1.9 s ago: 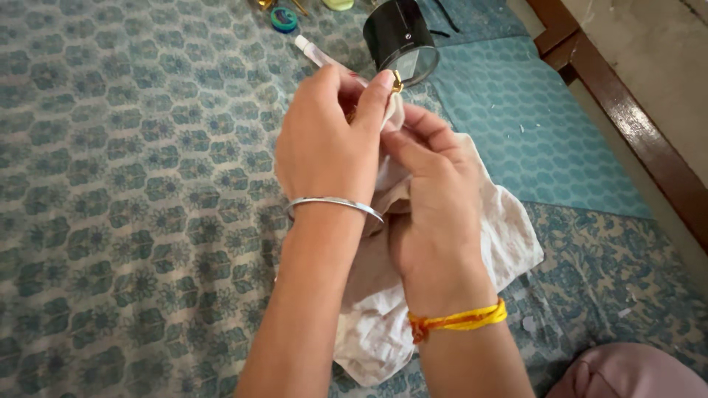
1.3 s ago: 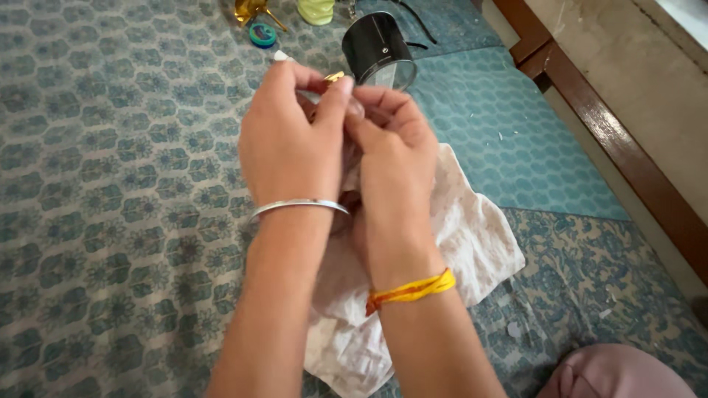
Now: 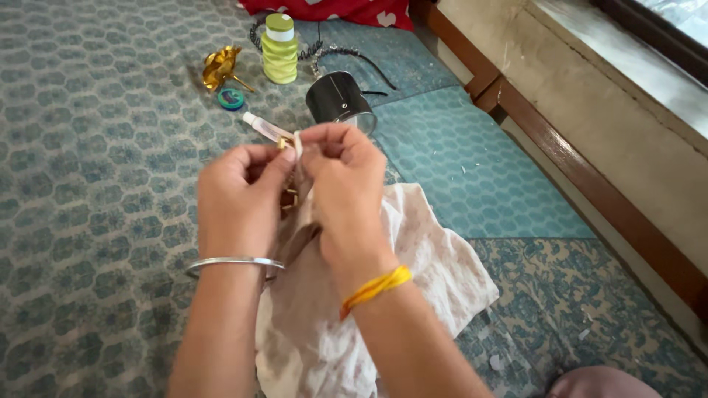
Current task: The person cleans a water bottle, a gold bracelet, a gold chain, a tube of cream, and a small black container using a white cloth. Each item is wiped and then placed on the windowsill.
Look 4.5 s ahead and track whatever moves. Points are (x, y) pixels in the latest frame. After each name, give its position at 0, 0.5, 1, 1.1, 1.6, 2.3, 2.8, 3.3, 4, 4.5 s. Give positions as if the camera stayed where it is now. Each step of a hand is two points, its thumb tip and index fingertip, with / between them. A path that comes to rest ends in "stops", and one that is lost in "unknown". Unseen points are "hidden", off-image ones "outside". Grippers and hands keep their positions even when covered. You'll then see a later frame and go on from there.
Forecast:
gold chain-link bracelet: (288, 177) (290, 142) (295, 168) (291, 164) (275, 146) (259, 167) (279, 180) (295, 141) (291, 154) (288, 162)
white patterned cloth: (348, 293) (345, 288) (351, 289) (351, 291) (342, 290) (338, 291) (341, 289) (352, 287) (341, 289) (332, 288)
left hand: (289, 152)/(287, 160) (290, 148)/(273, 153) (296, 175)/(283, 173) (299, 172)/(287, 169) (274, 147)/(267, 151) (258, 159)/(269, 149) (274, 161)/(278, 137) (282, 148)/(290, 118) (293, 176)/(300, 153) (283, 171)/(289, 152)
right hand: (304, 146)/(303, 134) (293, 188)/(301, 164) (334, 130)/(344, 112) (308, 136)/(306, 120) (292, 145)/(272, 162) (289, 148)/(284, 168) (292, 134)/(305, 130) (299, 149)/(283, 153) (302, 163)/(291, 169) (300, 155)/(280, 163)

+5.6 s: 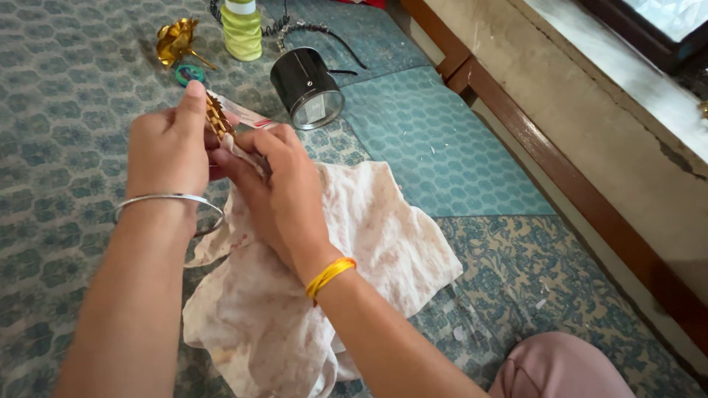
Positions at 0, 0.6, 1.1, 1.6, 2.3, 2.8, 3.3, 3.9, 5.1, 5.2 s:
gold chain-link bracelet: (218, 116) (214, 133) (228, 153) (249, 139) (315, 110) (431, 127) (562, 82) outside outside outside
white patterned cloth: (304, 276) (309, 275) (306, 280) (325, 256) stops
left hand: (196, 83)/(232, 121) (180, 92)/(207, 110) (211, 95)/(204, 109) (225, 82)/(242, 100) (281, 73)/(274, 85) (339, 85)/(340, 78) (429, 68)/(436, 62) (630, 12)/(641, 7) outside outside
right hand: (221, 156)/(236, 145) (289, 137)/(275, 142) (235, 153)/(220, 164) (261, 118)/(247, 120) (284, 94)/(266, 113) (351, 101)/(340, 93) (452, 94)/(445, 77) (674, 23)/(670, 16) outside outside

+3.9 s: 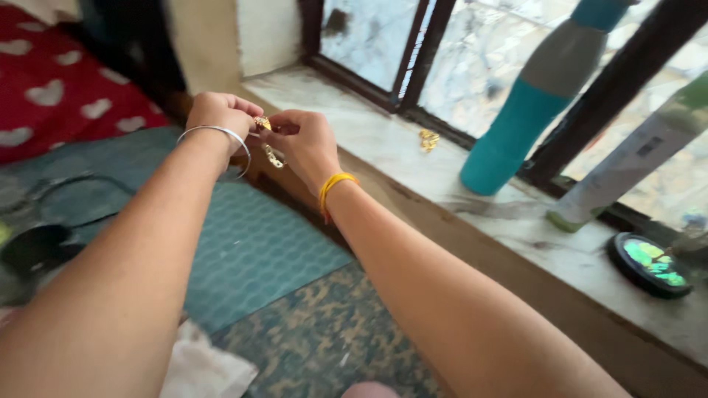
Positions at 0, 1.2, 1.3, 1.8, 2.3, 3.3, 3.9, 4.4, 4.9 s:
gold chain-link bracelet: (268, 139) (429, 118) (429, 114) (418, 116) (381, 123) (259, 147) hidden hidden hidden
left hand: (253, 120)/(260, 114) (407, 125)/(405, 117) (404, 128)/(403, 120) (385, 112)/(386, 107) (342, 112)/(343, 102) outside outside outside outside
right hand: (262, 131)/(266, 123) (417, 121)/(420, 113) (415, 117)/(418, 108) (411, 132)/(403, 129) (364, 128)/(362, 102) outside outside outside outside

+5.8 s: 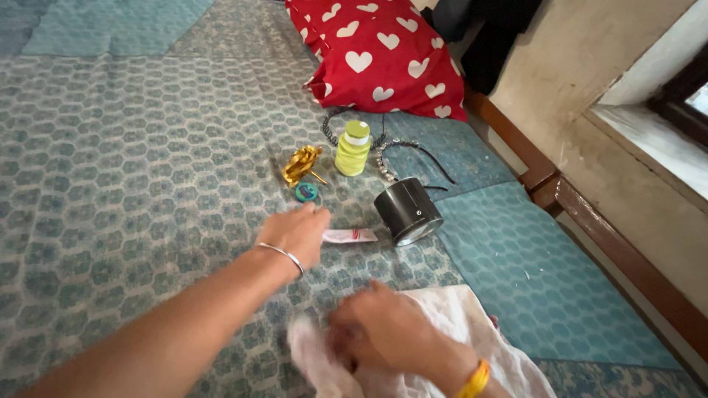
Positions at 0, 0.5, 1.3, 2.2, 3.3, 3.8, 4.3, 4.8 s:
white patterned cloth: (426, 354) (355, 315) (359, 332) (359, 344) (344, 333) (337, 340) (323, 351) (332, 359)
white and pink cream tube: (341, 235) (342, 222) (343, 197) (341, 166) (332, 195) (354, 194) (337, 161) (324, 194)
left hand: (312, 239)/(317, 227) (324, 198)/(321, 196) (350, 157)/(327, 171) (339, 101)/(318, 125) (344, 164)/(324, 174) (367, 150)/(342, 163) (347, 92)/(329, 120) (339, 179)/(339, 202)
right hand: (339, 346)/(335, 333) (355, 187)/(351, 171) (353, 223)/(332, 230) (415, 207)/(391, 218) (390, 235)/(376, 235) (358, 221)/(334, 216) (340, 224)/(321, 224) (350, 254)/(344, 270)

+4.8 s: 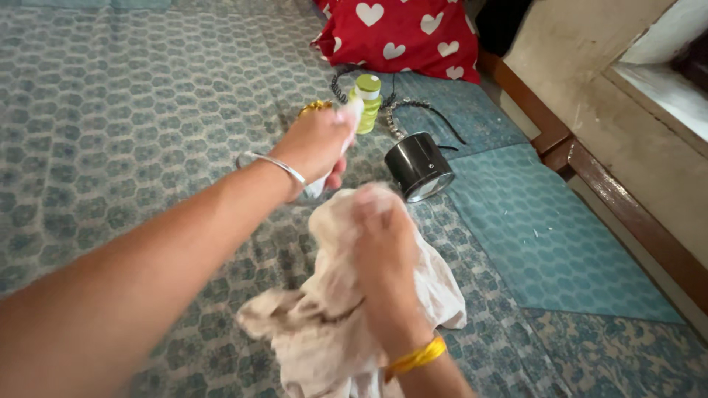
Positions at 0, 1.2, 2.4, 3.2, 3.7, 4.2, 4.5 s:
white patterned cloth: (343, 304) (340, 285) (345, 288) (355, 296) (344, 306) (348, 301) (345, 297)
white and pink cream tube: (337, 144) (342, 154) (354, 166) (359, 167) (374, 165) (389, 163) (387, 119)
left hand: (354, 120)/(353, 146) (329, 158)/(330, 161) (350, 169)/(333, 170) (361, 175)/(348, 179) (396, 145)/(391, 145) (402, 111)/(388, 137) (397, 67)/(388, 90)
right hand: (365, 190)/(359, 208) (381, 141)/(362, 150) (380, 159)/(370, 164) (377, 160)/(362, 170) (414, 134)/(378, 122) (411, 124)/(380, 150) (407, 129)/(375, 153)

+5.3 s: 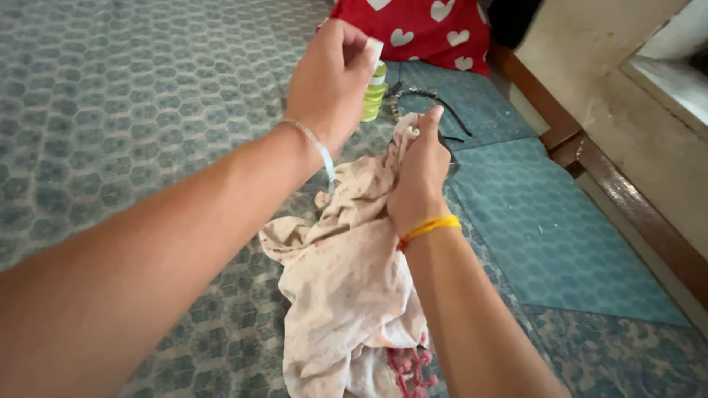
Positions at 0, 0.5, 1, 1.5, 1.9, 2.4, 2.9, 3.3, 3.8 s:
white patterned cloth: (348, 271) (344, 282) (346, 268) (340, 267) (325, 288) (331, 284) (329, 274) (330, 278) (330, 286)
white and pink cream tube: (371, 61) (357, 114) (379, 124) (351, 158) (364, 161) (392, 168) (378, 157) (384, 152) (395, 156)
left hand: (371, 51)/(362, 56) (371, 55)/(362, 60) (388, 110)/(380, 134) (372, 119)/(362, 149) (376, 121)/(350, 153) (402, 188)/(399, 175) (374, 177)/(355, 167) (358, 177)/(354, 163) (385, 166)/(369, 154)
right hand: (438, 109)/(401, 130) (386, 73)/(351, 128) (402, 129)/(370, 148) (415, 136)/(382, 150) (358, 146)/(342, 149) (412, 141)/(402, 145) (386, 151)/(380, 152) (398, 142)/(372, 159) (390, 154)/(377, 166)

